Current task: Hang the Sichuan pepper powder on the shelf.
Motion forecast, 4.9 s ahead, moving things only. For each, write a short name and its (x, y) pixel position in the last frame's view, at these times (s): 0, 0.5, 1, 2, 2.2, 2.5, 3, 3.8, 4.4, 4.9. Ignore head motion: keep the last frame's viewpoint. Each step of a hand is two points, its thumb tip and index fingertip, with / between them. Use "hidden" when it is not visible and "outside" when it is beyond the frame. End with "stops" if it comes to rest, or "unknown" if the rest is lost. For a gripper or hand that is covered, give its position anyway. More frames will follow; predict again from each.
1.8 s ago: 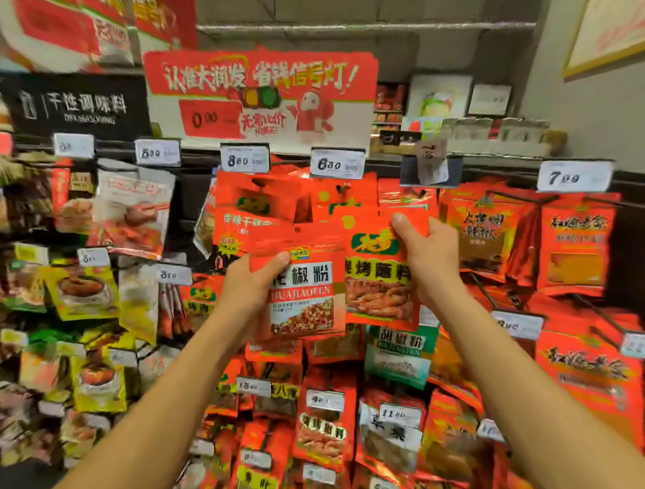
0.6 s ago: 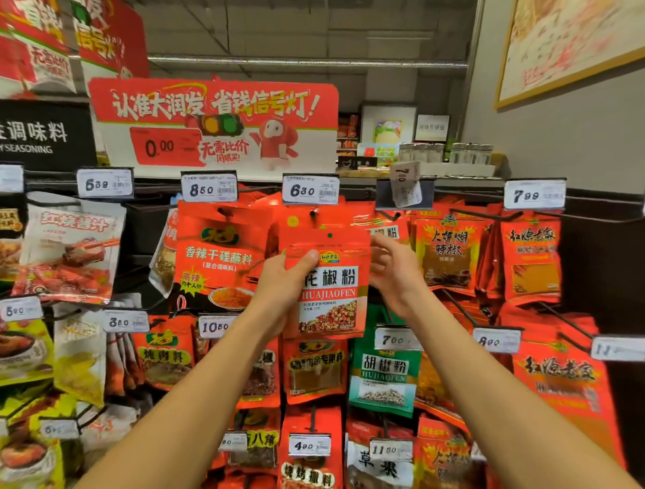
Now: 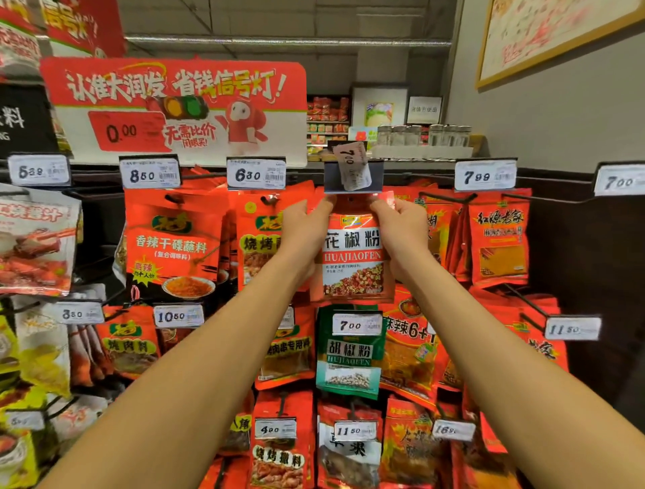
red Sichuan pepper powder packet: (352, 251) (347, 240) (349, 232) stops
left hand: (333, 197)/(333, 206) (329, 198)/(314, 214) (319, 218)/(316, 218) outside outside outside outside outside outside outside
right hand: (369, 200)/(368, 216) (363, 198)/(362, 217) (382, 218)/(376, 229) outside outside outside outside outside outside outside

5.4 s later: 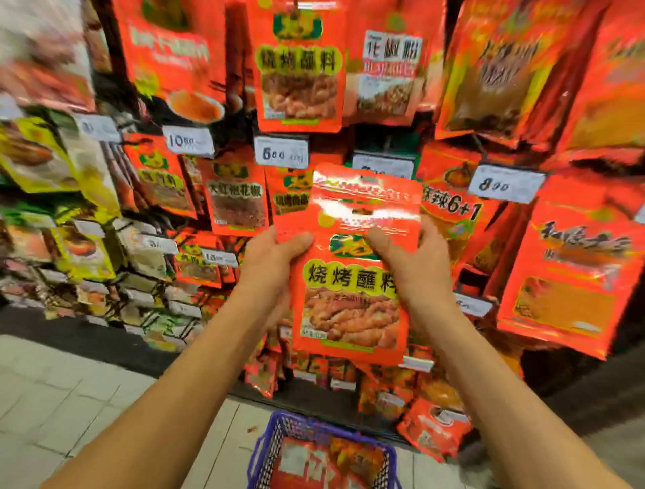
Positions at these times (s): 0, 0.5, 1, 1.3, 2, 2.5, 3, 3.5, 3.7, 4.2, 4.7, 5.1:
orange barbecue seasoning packet: (353, 282) (278, 154) (266, 65) (277, 68) (297, 46) hidden hidden hidden hidden hidden hidden hidden
orange barbecue seasoning packet: (279, 296) (227, 129) (184, 103) (183, 91) (234, 78) (280, 62) (284, 69) (312, 72) (301, 70) (283, 65) stops
red Sichuan pepper powder packet: (363, 192) (179, 103) (101, 87) (99, 85) (195, 162) (196, 121) (170, 113) (184, 115) (202, 121) (344, 122) (386, 76) (387, 68)
left hand: (311, 242)/(316, 226) (203, 108)/(208, 93) (116, 83)/(110, 65) (114, 77)/(110, 66) (166, 62)/(163, 48) (160, 63)/(164, 64) (125, 56)/(128, 56) (143, 57)/(152, 61) (165, 63)/(168, 64) (315, 39)/(327, 44) outside outside
right hand: (367, 228)/(386, 215) (306, 76)/(315, 62) outside outside/(304, 3) outside outside/(317, 10) outside/(326, 17) (327, 3)/(346, 21) (338, 3)/(353, 26) (366, 38)/(366, 52) outside/(426, 5) outside/(428, 1)

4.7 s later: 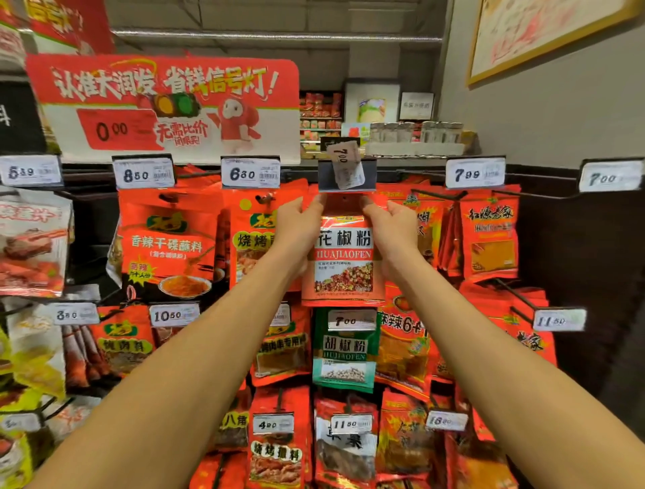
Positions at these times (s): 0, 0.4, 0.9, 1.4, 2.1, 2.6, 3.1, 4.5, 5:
red Sichuan pepper powder packet: (344, 252) (343, 246) (342, 245) (342, 235) (348, 237) stops
left hand: (325, 194)/(326, 206) (326, 190)/(327, 201) (313, 204)/(313, 222) (318, 200)/(309, 212) (298, 328)/(310, 332) outside outside outside outside
right hand: (360, 199)/(363, 214) (360, 195)/(364, 211) (366, 204)/(367, 225) (361, 198)/(364, 214) (402, 332)/(398, 340) outside outside outside outside

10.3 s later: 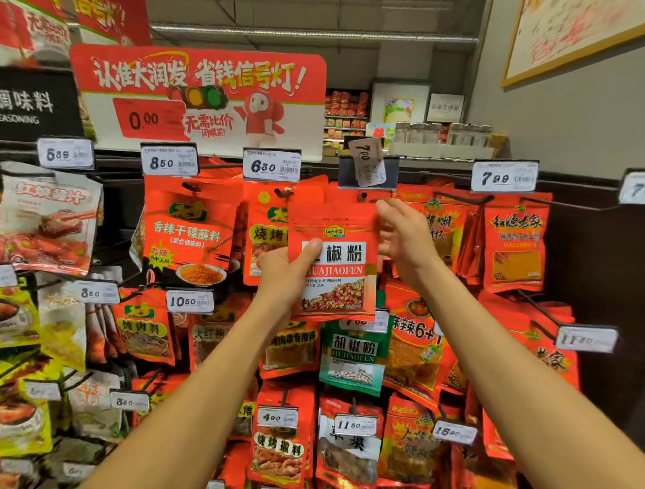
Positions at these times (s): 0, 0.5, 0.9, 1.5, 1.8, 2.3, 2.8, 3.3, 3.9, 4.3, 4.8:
red Sichuan pepper powder packet: (334, 262) (357, 249) (356, 247) (349, 239) (348, 240) (348, 240) hidden hidden hidden hidden hidden
left hand: (320, 244)/(326, 255) (339, 196)/(342, 209) (333, 209)/(333, 226) (329, 205)/(331, 216) (308, 238)/(316, 239) (296, 417)/(306, 419) outside outside outside outside outside
right hand: (371, 206)/(367, 206) (379, 195)/(380, 206) (387, 206)/(396, 229) (386, 209)/(379, 224) (419, 244)/(413, 248) (407, 443)/(405, 451) outside outside outside outside outside

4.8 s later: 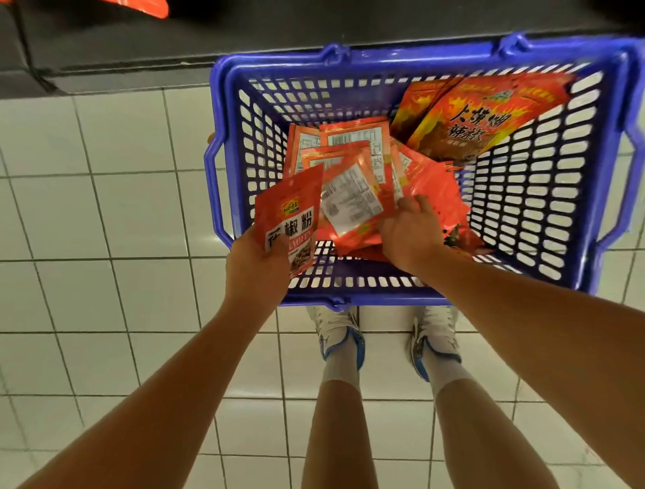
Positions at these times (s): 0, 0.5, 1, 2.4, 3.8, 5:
red Sichuan pepper powder packet: (289, 224) (305, 207) hidden hidden hidden hidden
red Sichuan pepper powder packet: (353, 200) (463, 221) hidden hidden hidden hidden
left hand: (280, 231)/(280, 218) (296, 219)/(298, 204) unknown
right hand: (387, 238)/(377, 224) (482, 195)/(476, 207) unknown

